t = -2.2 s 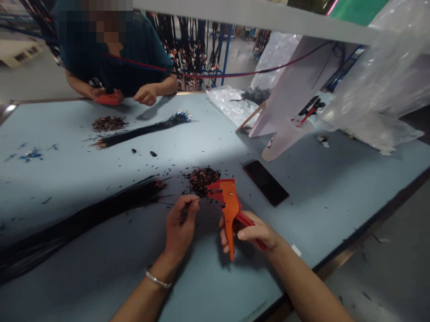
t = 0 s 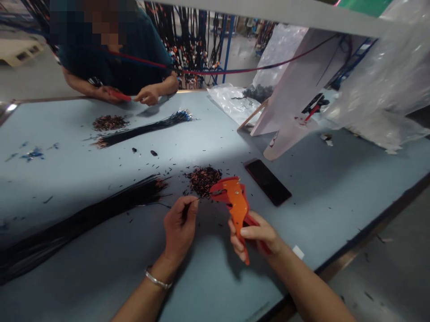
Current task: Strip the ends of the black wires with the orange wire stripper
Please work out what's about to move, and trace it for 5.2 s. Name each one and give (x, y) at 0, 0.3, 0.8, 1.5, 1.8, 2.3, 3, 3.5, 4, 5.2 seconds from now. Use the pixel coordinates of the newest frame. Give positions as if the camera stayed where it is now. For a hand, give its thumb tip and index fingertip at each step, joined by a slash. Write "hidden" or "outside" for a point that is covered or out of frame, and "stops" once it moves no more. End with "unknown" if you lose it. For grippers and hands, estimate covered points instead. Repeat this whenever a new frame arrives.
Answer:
orange wire stripper: (237, 202) (234, 201) (228, 205) (226, 211) (227, 209) (229, 209) (212, 212) (211, 210) (208, 205) (236, 254)
single black wire: (186, 208) (187, 209) (188, 209) (189, 210) (188, 210) (186, 207) (172, 206) (171, 205) (171, 203) (175, 207)
left hand: (197, 201)/(199, 204) (198, 202)/(200, 204) (199, 202)/(200, 203) (200, 204)/(203, 205) (199, 202)/(201, 204) (198, 200)/(199, 201) (209, 210)/(209, 202) (208, 209)/(207, 203) (202, 206)/(202, 200) (186, 197)/(188, 198)
right hand: (240, 232)/(233, 231) (237, 235)/(226, 225) (232, 239)/(224, 231) (232, 244)/(225, 238) (233, 239)/(227, 235) (229, 231)/(225, 219) (226, 221)/(218, 200) (223, 220)/(218, 206) (223, 215)/(219, 207) (248, 270)/(232, 239)

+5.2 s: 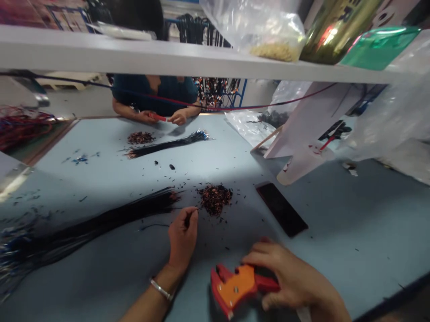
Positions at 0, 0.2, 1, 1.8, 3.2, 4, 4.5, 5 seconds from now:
orange wire stripper: (242, 284) (241, 277) (245, 253) (226, 229) (215, 242) (214, 220) (231, 218) (280, 226)
single black wire: (186, 220) (186, 221) (186, 217) (181, 212) (169, 210) (172, 209) (173, 208) (177, 209)
left hand: (197, 211)/(198, 213) (197, 210)/(199, 213) (197, 207)/(199, 207) (190, 204)/(193, 202) (177, 201)/(180, 200) (180, 200)/(182, 200) (183, 200)/(185, 199) unknown
right hand: (254, 305)/(239, 265) (259, 289)/(245, 260) (255, 274)/(257, 246) (237, 246)/(241, 226) (232, 233)/(219, 226) (225, 205)/(217, 210) (236, 204)/(231, 207) (303, 235)/(288, 215)

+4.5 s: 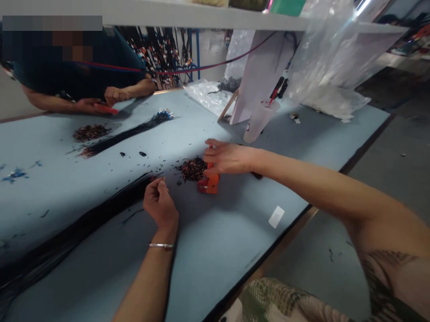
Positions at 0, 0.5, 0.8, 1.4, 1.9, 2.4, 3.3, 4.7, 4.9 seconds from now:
orange wire stripper: (211, 182) (249, 174) (255, 182) (234, 163) (224, 179) (209, 194) (201, 202) (173, 196) (190, 176)
single black wire: (155, 191) (159, 190) (162, 190) (169, 188) (164, 188) (152, 189) (142, 191) (120, 196) (124, 195)
right hand: (212, 168)/(209, 173) (265, 173)/(253, 164) (270, 186)/(262, 175) (245, 167)/(241, 160) (235, 186)/(234, 176) (224, 198)/(219, 186) (214, 204)/(208, 193) (188, 186)/(180, 186) (201, 173)/(194, 172)

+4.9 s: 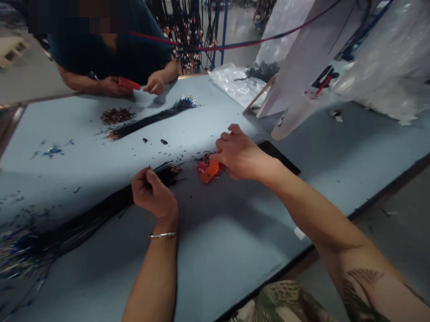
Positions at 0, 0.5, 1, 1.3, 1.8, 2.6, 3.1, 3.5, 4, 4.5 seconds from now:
orange wire stripper: (211, 169) (214, 166) (221, 165) (235, 163) (242, 175) (224, 191) (222, 193) (242, 179) (237, 184) (235, 184)
single black wire: (146, 181) (151, 179) (183, 179) (192, 180) (197, 181) (197, 186) (197, 187) (197, 184) (198, 183) (202, 184)
left hand: (147, 172)/(152, 169) (152, 171)/(155, 168) (190, 169)/(193, 165) (200, 171)/(203, 171) (205, 174)/(207, 174) (210, 176)/(211, 176) (214, 178)/(211, 177) (208, 175)/(210, 176) (209, 176)/(211, 179) (211, 178)/(213, 178)
right hand: (223, 167)/(216, 165) (227, 160)/(221, 161) (234, 152)/(225, 159) (245, 178)/(235, 159) (245, 203)/(227, 183) (237, 198)/(229, 178) (235, 197)/(228, 180) (245, 205)/(231, 192) (245, 205)/(230, 196) (244, 204)/(230, 196)

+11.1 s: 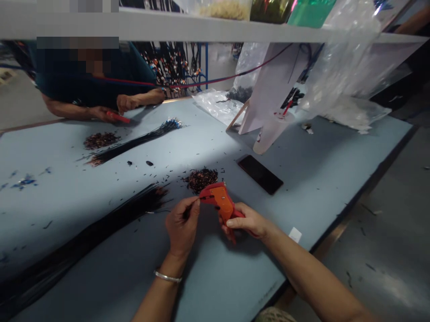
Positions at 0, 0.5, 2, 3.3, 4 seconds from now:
orange wire stripper: (224, 203) (225, 202) (223, 204) (224, 196) (213, 215)
right hand: (227, 224)/(222, 223) (229, 226)/(224, 222) (225, 225)/(228, 227) (228, 219)/(221, 218) (222, 217)/(217, 201)

